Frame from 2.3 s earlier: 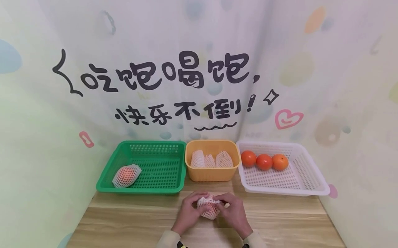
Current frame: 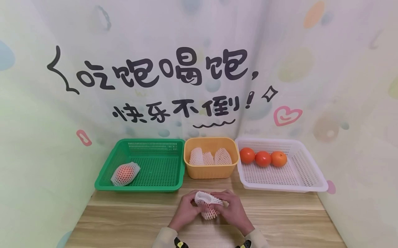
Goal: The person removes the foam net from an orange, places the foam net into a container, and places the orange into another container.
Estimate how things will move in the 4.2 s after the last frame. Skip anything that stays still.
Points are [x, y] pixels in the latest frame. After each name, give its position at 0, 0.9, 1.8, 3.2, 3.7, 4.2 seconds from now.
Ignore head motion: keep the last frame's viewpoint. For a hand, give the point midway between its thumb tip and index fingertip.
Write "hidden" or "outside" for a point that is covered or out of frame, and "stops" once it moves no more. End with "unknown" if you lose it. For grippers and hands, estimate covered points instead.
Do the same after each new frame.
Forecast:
orange: [210, 208] [213, 206] [213, 205] [214, 204] [226, 190] [250, 174]
white foam net: [209, 204] [208, 199] [203, 161] [207, 154] stops
left hand: [208, 200] [205, 193] [201, 159] [200, 147] [211, 157] [232, 178]
right hand: [210, 200] [208, 203] [209, 204] [211, 202] [224, 189] [247, 171]

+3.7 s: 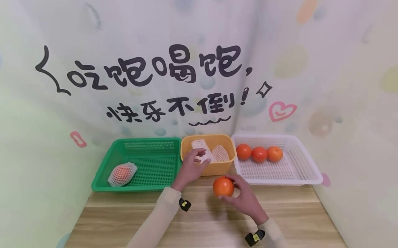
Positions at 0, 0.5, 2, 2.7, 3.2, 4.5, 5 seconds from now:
orange: [223, 187] [246, 171] [288, 158] [287, 165] stops
left hand: [208, 155] [229, 175] [247, 180] [247, 180] [247, 180] [248, 181] [242, 173]
right hand: [221, 186] [243, 168] [284, 157] [285, 165] [284, 165] [263, 160] [246, 173]

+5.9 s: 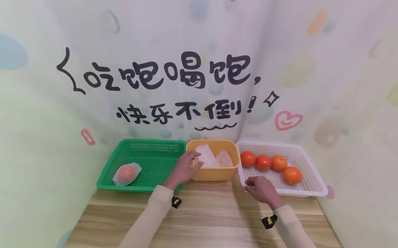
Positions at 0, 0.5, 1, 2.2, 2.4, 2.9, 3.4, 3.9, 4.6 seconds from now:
orange: [127, 174] [127, 174] hidden [131, 173] [135, 173] [150, 170] [165, 167] [178, 168] [193, 176]
white foam net: [127, 174] [127, 174] hidden [135, 174] [138, 174] [152, 171] [167, 167] [180, 167] [194, 176]
left hand: [202, 158] [176, 154] [150, 158] [136, 169] [141, 169] [155, 167] [169, 165] [182, 166] [196, 173]

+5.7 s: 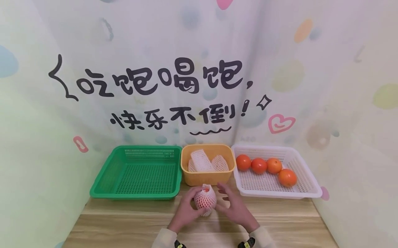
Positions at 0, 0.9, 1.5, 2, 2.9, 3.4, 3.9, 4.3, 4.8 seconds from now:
orange: [205, 200] [207, 210] [208, 213] stops
white foam net: [205, 200] [208, 209] [209, 211] [208, 209] [208, 212] [206, 211] [207, 211] [207, 210] [209, 201]
left hand: [208, 197] [209, 205] [209, 205] [207, 203] [207, 205] [205, 209] stops
right hand: [214, 193] [208, 205] [210, 203] [207, 205] [209, 209] [208, 207] [210, 207] [211, 205] [210, 196]

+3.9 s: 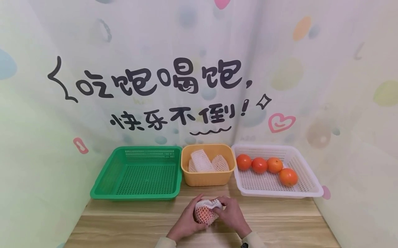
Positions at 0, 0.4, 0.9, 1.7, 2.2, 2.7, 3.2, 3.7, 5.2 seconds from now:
orange: [205, 214] [205, 213] [207, 213] [207, 214] [207, 214] [207, 213] [206, 210] [205, 198] [226, 182]
white foam net: [207, 211] [207, 210] [209, 201] [221, 159] [220, 156] [218, 159] stops
left hand: [205, 209] [206, 209] [207, 210] [208, 213] [208, 212] [208, 212] [207, 208] [206, 197] [187, 188]
right hand: [211, 207] [211, 205] [211, 197] [221, 152] [220, 152] [221, 157] [225, 164] [215, 185] [227, 179]

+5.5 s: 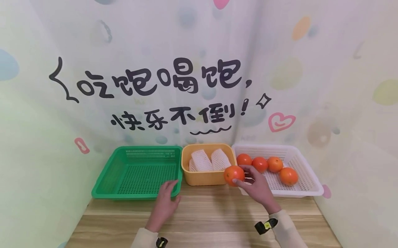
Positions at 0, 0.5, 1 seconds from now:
orange: [234, 176] [248, 167] [250, 172]
right hand: [235, 174] [249, 165] [249, 169]

